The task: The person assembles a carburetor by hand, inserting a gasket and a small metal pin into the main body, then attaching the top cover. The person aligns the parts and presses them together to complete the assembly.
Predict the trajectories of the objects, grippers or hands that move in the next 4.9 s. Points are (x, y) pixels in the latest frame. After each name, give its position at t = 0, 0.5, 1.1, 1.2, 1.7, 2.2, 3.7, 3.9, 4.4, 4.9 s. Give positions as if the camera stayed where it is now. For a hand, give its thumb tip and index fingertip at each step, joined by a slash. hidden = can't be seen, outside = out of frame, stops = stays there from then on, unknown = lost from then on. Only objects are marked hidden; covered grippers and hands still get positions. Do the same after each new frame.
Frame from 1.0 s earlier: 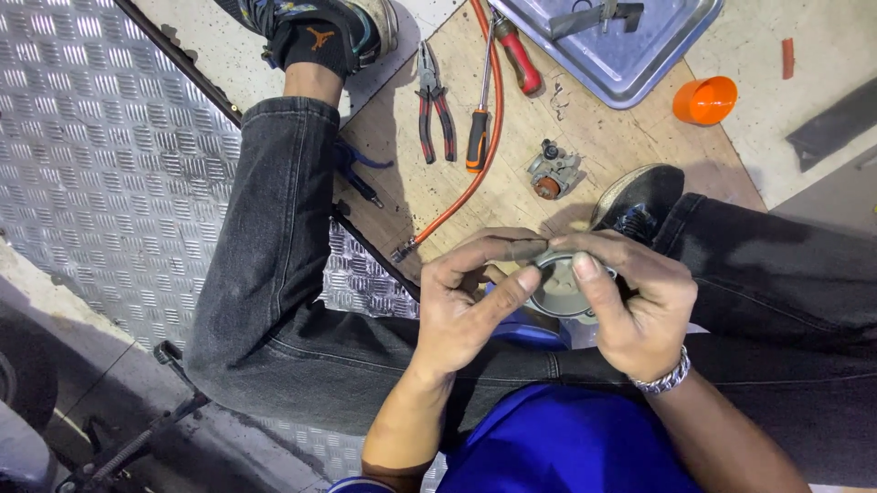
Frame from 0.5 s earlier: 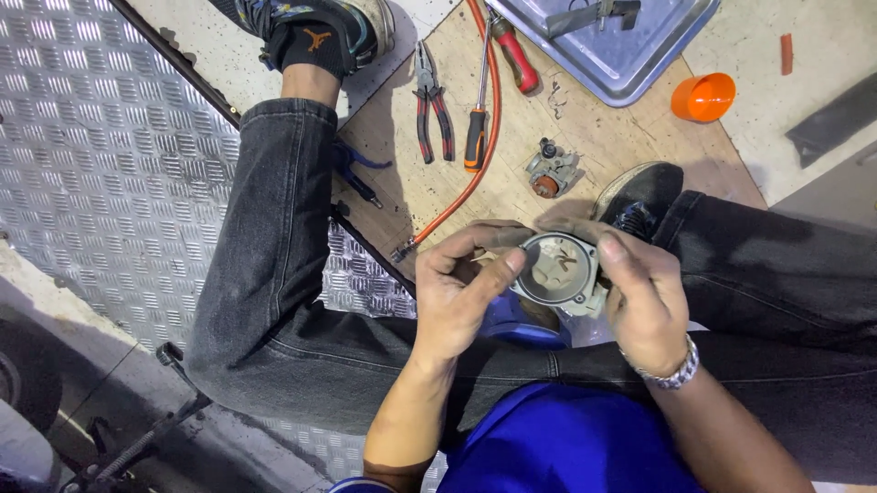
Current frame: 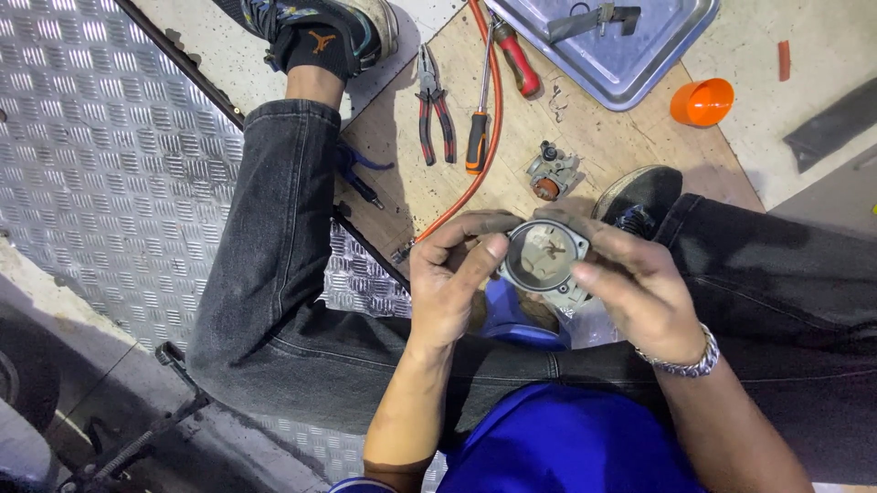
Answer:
gray metal carburetor bowl cover with gasket: (544, 256) (600, 196) (512, 169) (505, 167) (500, 171) (477, 191) (499, 227) stops
carburetor body with orange float: (551, 174) (551, 174) (551, 174) (551, 174) (538, 177) (488, 238) hidden hidden hidden hidden
left hand: (509, 236)/(508, 217) (531, 191)/(570, 158) (456, 153)/(491, 136) (465, 156)/(489, 140) (461, 157)/(497, 145) (439, 171)/(495, 159) (455, 201)/(497, 193) stops
right hand: (578, 265)/(554, 250) (656, 207)/(658, 164) (572, 155)/(597, 156) (565, 160)/(570, 164) (542, 177)/(561, 179) (602, 159)/(553, 156) (640, 214)/(586, 246) (636, 217)/(584, 260) (630, 218)/(580, 259) (627, 223)/(581, 259)

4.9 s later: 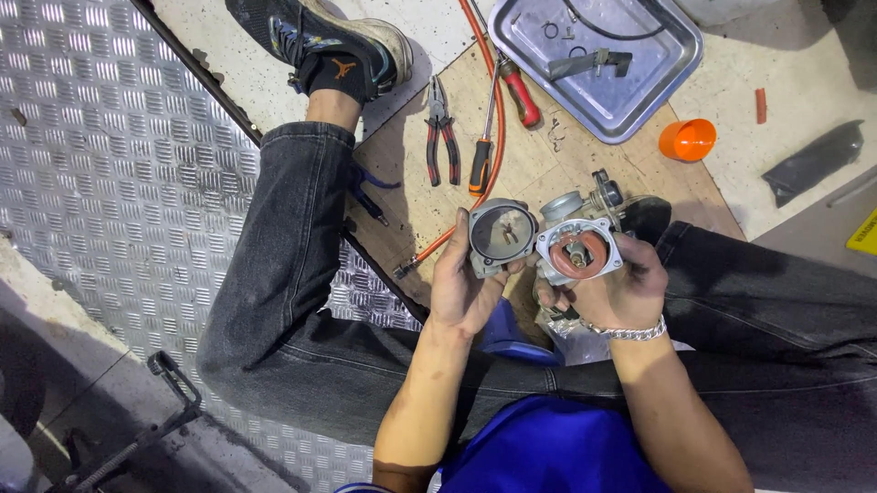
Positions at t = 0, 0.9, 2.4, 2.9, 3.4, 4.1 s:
gray metal carburetor bowl cover with gasket: (502, 236) (490, 225) (500, 241) (516, 244) (527, 246) (536, 247)
left hand: (463, 210)/(502, 210) (459, 248)/(472, 187) (526, 288)/(484, 210) (540, 286)/(507, 215) (548, 287)/(526, 220) (552, 281)/(535, 217)
right hand: (621, 239)/(580, 270) (645, 232)/(588, 249) (590, 260)/(606, 202) (585, 269)/(601, 215) (577, 258)/(592, 213) (574, 257)/(578, 215)

